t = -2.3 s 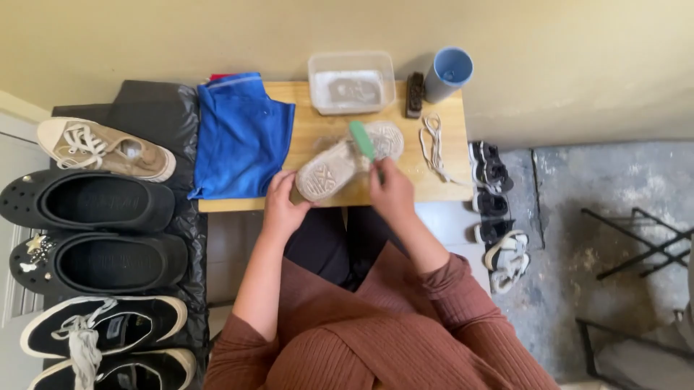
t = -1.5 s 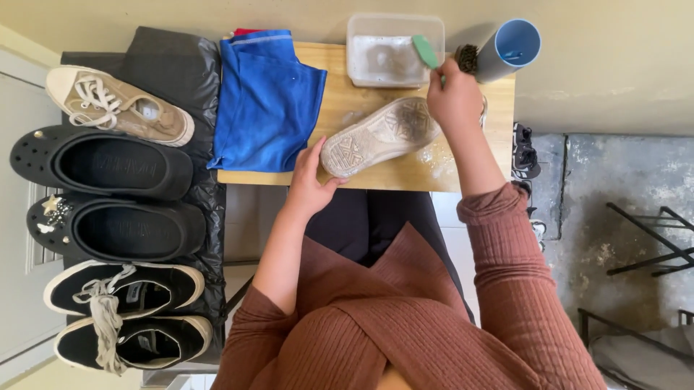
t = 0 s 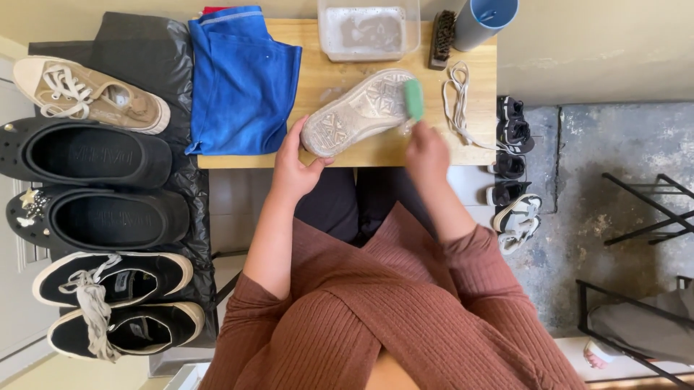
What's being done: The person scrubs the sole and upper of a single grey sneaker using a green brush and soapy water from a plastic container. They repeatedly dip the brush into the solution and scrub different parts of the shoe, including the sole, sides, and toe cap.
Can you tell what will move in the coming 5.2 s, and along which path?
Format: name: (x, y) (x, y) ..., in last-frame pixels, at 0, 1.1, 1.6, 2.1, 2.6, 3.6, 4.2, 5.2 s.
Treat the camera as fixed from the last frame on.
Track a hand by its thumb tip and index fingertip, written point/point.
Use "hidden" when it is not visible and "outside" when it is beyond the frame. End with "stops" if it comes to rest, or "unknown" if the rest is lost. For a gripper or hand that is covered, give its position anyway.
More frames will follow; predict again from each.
green scrub brush: (414, 104) (376, 133) (421, 100) (379, 100) (403, 95) (371, 112) (383, 116) (369, 126)
left hand: (336, 159)/(305, 116) (321, 164)/(295, 119) (329, 168)/(306, 123) (328, 159)/(316, 125) (320, 158)/(315, 132) (314, 159)/(315, 135) (317, 157)/(312, 129) (320, 162)/(296, 118)
right hand: (415, 136)/(415, 138) (386, 165)/(383, 162) (418, 124)/(420, 127) (386, 135)/(382, 136) (407, 127)/(405, 124) (387, 143)/(382, 149) (389, 148)/(387, 150) (377, 155)/(378, 153)

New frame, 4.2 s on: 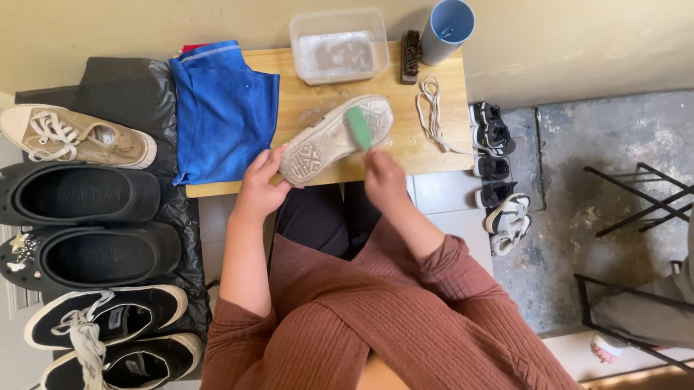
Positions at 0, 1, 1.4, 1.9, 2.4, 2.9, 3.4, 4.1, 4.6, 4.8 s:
green scrub brush: (360, 131) (347, 142) (356, 138) (390, 121) (352, 143) (391, 115) (337, 131) (356, 124) (366, 119) (332, 147)
left hand: (299, 176)/(291, 149) (302, 180)/(276, 140) (296, 179)/(270, 138) (297, 181)/(272, 140) stops
right hand: (369, 162)/(367, 163) (358, 169)/(359, 168) (369, 165)/(367, 162) (395, 150)/(395, 147) (366, 177)/(363, 165) (395, 140)/(399, 141) (351, 158)/(353, 154) (363, 155)/(366, 147) (371, 146)/(377, 148) (345, 180)/(344, 168)

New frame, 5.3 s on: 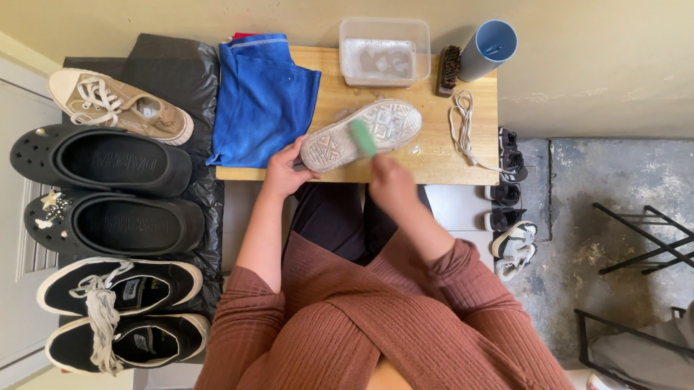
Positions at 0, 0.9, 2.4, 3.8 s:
green scrub brush: (364, 141) (324, 156) (421, 115) (398, 139)
right hand: (374, 172)/(375, 169) (340, 185)/(339, 169) (420, 135)/(421, 139) (404, 166)/(404, 167)

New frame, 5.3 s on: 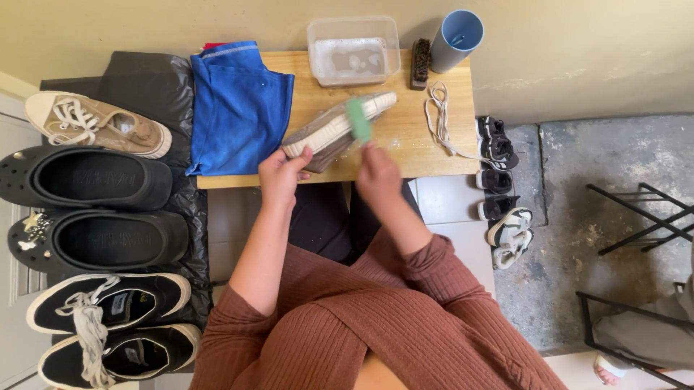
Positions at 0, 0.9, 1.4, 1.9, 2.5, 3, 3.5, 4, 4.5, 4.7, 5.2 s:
green scrub brush: (360, 124) (398, 111) (382, 114) (387, 109) (378, 114) (379, 111) (355, 123) (394, 113) (396, 105) (394, 107) (390, 107)
right hand: (364, 156)/(364, 160) (394, 133)/(394, 140) (386, 140)/(387, 147) (382, 134)/(382, 142) (375, 139)/(374, 148) (376, 134)/(377, 144) (357, 149)/(358, 162) (393, 132)/(392, 140) (397, 122)/(394, 130) (397, 122)/(396, 131) (391, 131)/(392, 137)

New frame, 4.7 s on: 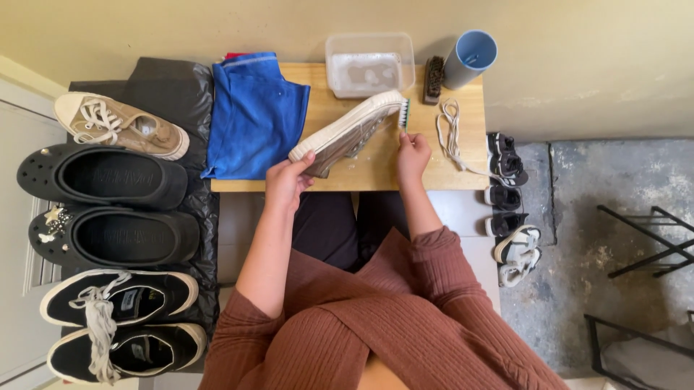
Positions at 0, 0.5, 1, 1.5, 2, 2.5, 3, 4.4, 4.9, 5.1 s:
grey sneaker without laces: (346, 131) (343, 136) (348, 141) (353, 138) (352, 140) (353, 143) (344, 143) (336, 141) (344, 141) (343, 144)
green scrub brush: (403, 117) (399, 118) (392, 141) (345, 161) (378, 133) (375, 139) (405, 136) (393, 129) (350, 141) (394, 125)
left hand: (316, 151)/(308, 158) (317, 151)/(309, 154) (333, 173)/(306, 141) (330, 177)/(305, 136) (332, 181)/(308, 136) (329, 184)/(307, 140) (310, 179)/(293, 137) (301, 180)/(283, 141) (305, 178)/(286, 141) (308, 181)/(289, 144)
right hand: (405, 133)/(404, 141) (399, 141)/(400, 147) (393, 166)/(393, 173) (354, 190)/(357, 198) (383, 157)/(386, 161) (381, 165)/(384, 171) (405, 158)/(406, 162) (402, 151)/(403, 148) (362, 172)/(362, 169) (392, 152)/(393, 152)

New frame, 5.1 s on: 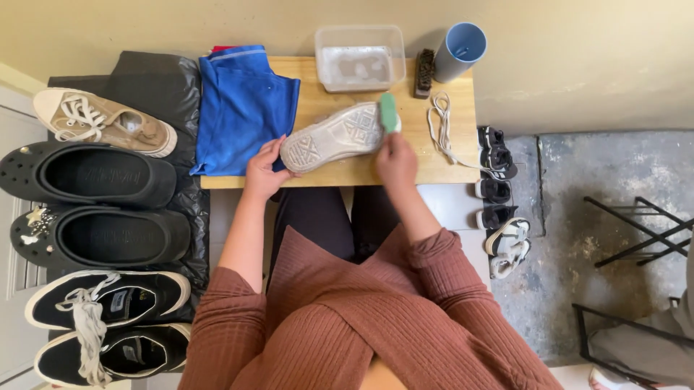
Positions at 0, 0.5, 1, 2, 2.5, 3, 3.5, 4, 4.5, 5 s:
green scrub brush: (388, 116) (360, 132) (400, 123) (405, 132) (356, 149) (374, 129) (389, 121) (359, 125) (400, 111) (354, 142)
right hand: (387, 144)/(387, 144) (371, 159)/(368, 158) (401, 145)/(400, 149) (403, 155)/(404, 162) (361, 177)/(362, 181) (377, 160)/(377, 162) (386, 150)/(386, 151) (368, 154)/(370, 158) (393, 137)/(394, 140) (365, 168)/(366, 175)

